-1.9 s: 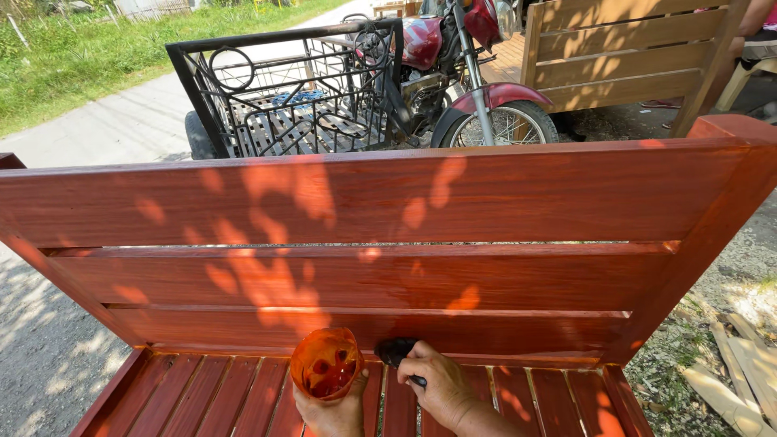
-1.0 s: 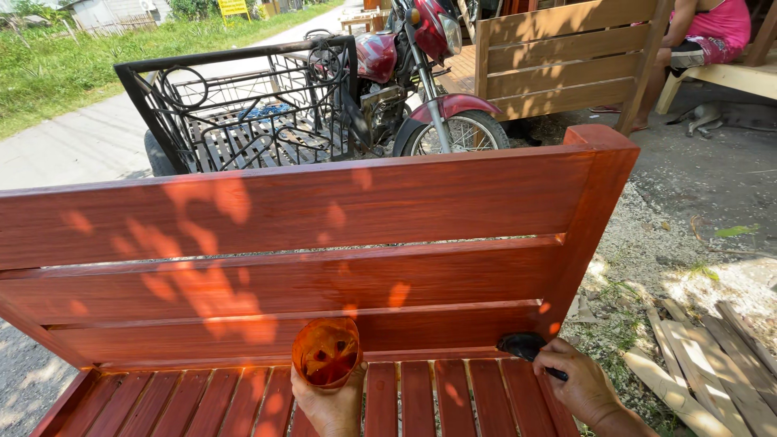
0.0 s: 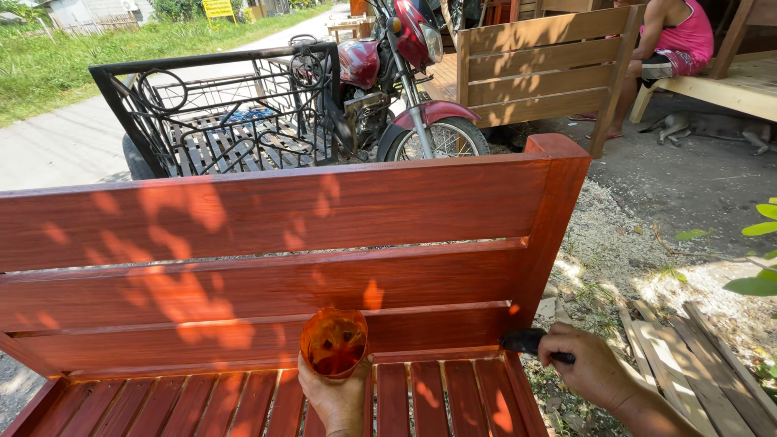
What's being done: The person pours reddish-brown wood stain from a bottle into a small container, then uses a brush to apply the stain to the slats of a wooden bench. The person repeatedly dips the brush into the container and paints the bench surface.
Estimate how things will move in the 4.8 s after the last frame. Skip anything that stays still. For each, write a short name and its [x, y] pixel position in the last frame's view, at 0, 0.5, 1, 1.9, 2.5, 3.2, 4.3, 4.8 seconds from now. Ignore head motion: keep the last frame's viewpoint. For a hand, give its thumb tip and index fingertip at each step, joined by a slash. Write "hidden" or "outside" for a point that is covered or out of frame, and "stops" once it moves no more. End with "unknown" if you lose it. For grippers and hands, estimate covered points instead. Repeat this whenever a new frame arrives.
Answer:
orange plastic stain cup: [334, 344] [332, 339] [338, 322] [295, 331] [253, 349] [311, 325] [270, 345] [298, 338]
black paintbrush: [534, 344] [535, 330] [572, 231] [462, 203] [265, 242] [559, 235] [386, 256] [555, 252]
left hand: [371, 355]/[306, 345] [367, 352]/[306, 337] [376, 339]/[306, 324] [336, 338]/[269, 325] [293, 354]/[234, 331] [350, 333]/[279, 322] [312, 348]/[241, 346] [338, 346]/[273, 334]
right hand: [549, 362]/[546, 360] [550, 350]/[543, 345] [584, 248]/[586, 250] [437, 229]/[451, 227] [278, 271]/[278, 265] [569, 259]/[577, 262] [401, 281]/[409, 277] [563, 274]/[570, 273]

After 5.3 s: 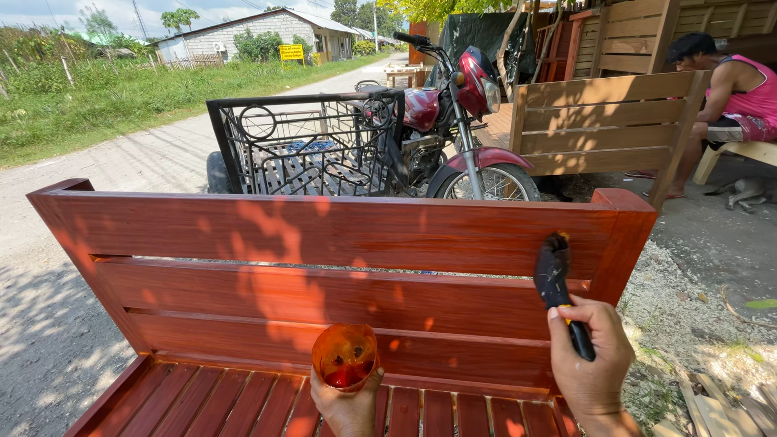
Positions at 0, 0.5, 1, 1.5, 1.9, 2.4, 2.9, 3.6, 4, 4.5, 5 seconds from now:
orange plastic stain cup: [345, 357] [299, 373] [321, 369] [310, 371] [339, 362] [313, 373] [301, 379] [347, 364] [349, 360] [313, 362] [349, 355]
black paintbrush: [560, 294] [394, 317] [439, 346] [479, 330] [598, 351] [465, 347] [430, 348] [600, 368] [473, 357] [387, 365] [581, 383]
left hand: [382, 367]/[328, 349] [334, 378]/[278, 370] [358, 376]/[295, 370] [348, 379]/[287, 374] [378, 372]/[313, 365] [352, 376]/[296, 369] [336, 384]/[276, 381] [383, 372]/[332, 359] [387, 372]/[331, 358] [350, 370]/[286, 364] [387, 368]/[326, 356]
right hand: [554, 312]/[563, 314] [399, 341]/[405, 336] [444, 373]/[452, 375] [492, 350]/[499, 347] [605, 369]/[612, 374] [447, 370]/[459, 369] [436, 371]/[442, 366] [599, 383]/[608, 387] [469, 374]/[475, 373] [390, 384]/[398, 379] [586, 394]/[593, 398]

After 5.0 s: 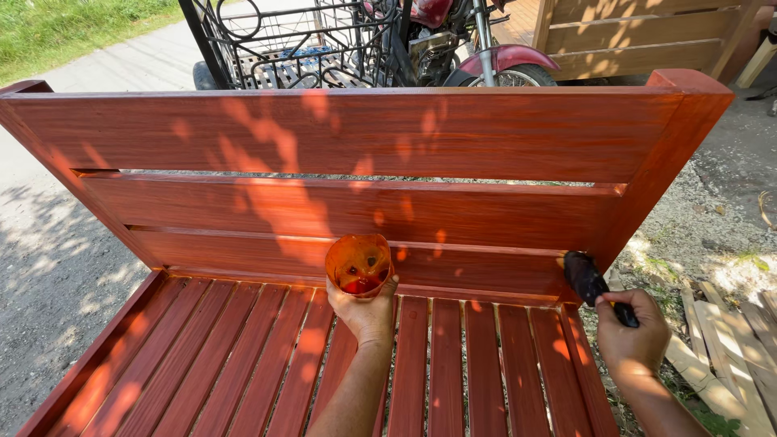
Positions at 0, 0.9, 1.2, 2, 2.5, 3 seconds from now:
orange plastic stain cup: [359, 266] [318, 272] [344, 267] [350, 273] [342, 275] [359, 275]
black paintbrush: [596, 289] [439, 279] [548, 290] [488, 290] [458, 288] [549, 298]
left hand: [399, 277]/[336, 267] [358, 281]/[295, 274] [384, 277]/[319, 270] [390, 282]/[324, 275] [380, 281]/[317, 275] [397, 283]/[331, 281]
right hand: [600, 298]/[607, 303] [448, 300]/[448, 297] [559, 312]/[558, 309] [487, 311]/[481, 304] [470, 313]/[465, 308] [556, 317]/[550, 311]

